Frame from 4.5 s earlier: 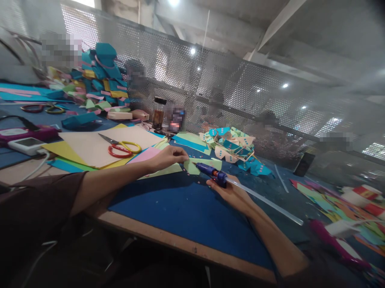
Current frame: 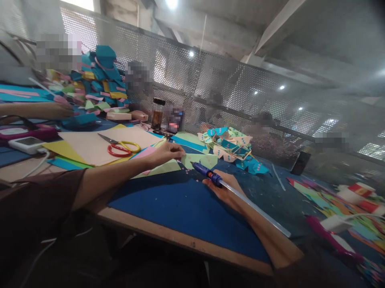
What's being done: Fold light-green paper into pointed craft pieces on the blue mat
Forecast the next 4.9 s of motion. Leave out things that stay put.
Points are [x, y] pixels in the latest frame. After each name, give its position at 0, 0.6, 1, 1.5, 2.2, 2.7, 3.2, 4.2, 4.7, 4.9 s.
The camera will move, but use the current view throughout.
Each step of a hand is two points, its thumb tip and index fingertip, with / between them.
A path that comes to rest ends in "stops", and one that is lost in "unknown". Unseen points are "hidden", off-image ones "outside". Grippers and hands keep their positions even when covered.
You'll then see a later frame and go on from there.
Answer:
blue hot glue gun with glue stick: [211, 176] [211, 176] [211, 176] [211, 176] [211, 176] [218, 167] [224, 174] [221, 175] stops
right hand: [205, 180]/[215, 185] [205, 180]/[215, 185] [205, 180]/[215, 185] [205, 180]/[216, 185] [205, 180]/[215, 185] [210, 176]/[214, 182] [218, 187]/[222, 193] [216, 188]/[221, 193] stops

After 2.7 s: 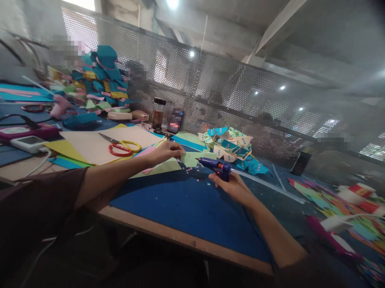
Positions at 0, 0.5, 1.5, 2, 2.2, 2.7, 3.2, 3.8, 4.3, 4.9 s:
blue hot glue gun with glue stick: [219, 167] [224, 174] [221, 175] [220, 175] [220, 176] [220, 176] [220, 176] [211, 172] [208, 173] [207, 172]
right hand: [210, 176]/[214, 182] [218, 187]/[222, 193] [217, 188]/[221, 193] [216, 188]/[221, 192] [216, 189]/[222, 193] [216, 189]/[220, 193] [216, 189]/[222, 193] [205, 183]/[203, 182] [202, 184]/[201, 184] [202, 184]/[200, 184]

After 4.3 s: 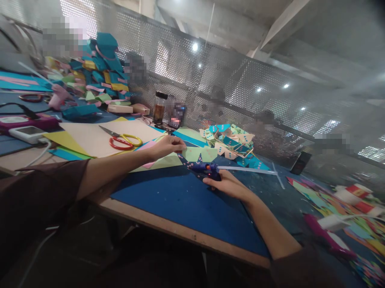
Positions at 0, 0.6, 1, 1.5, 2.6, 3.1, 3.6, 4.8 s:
blue hot glue gun with glue stick: [209, 169] [208, 169] [207, 169] [210, 168] [217, 167] [215, 169] stops
right hand: [203, 180]/[201, 180] [203, 180]/[200, 179] [204, 180]/[199, 177] [205, 179]/[203, 177] [208, 174]/[213, 181] stops

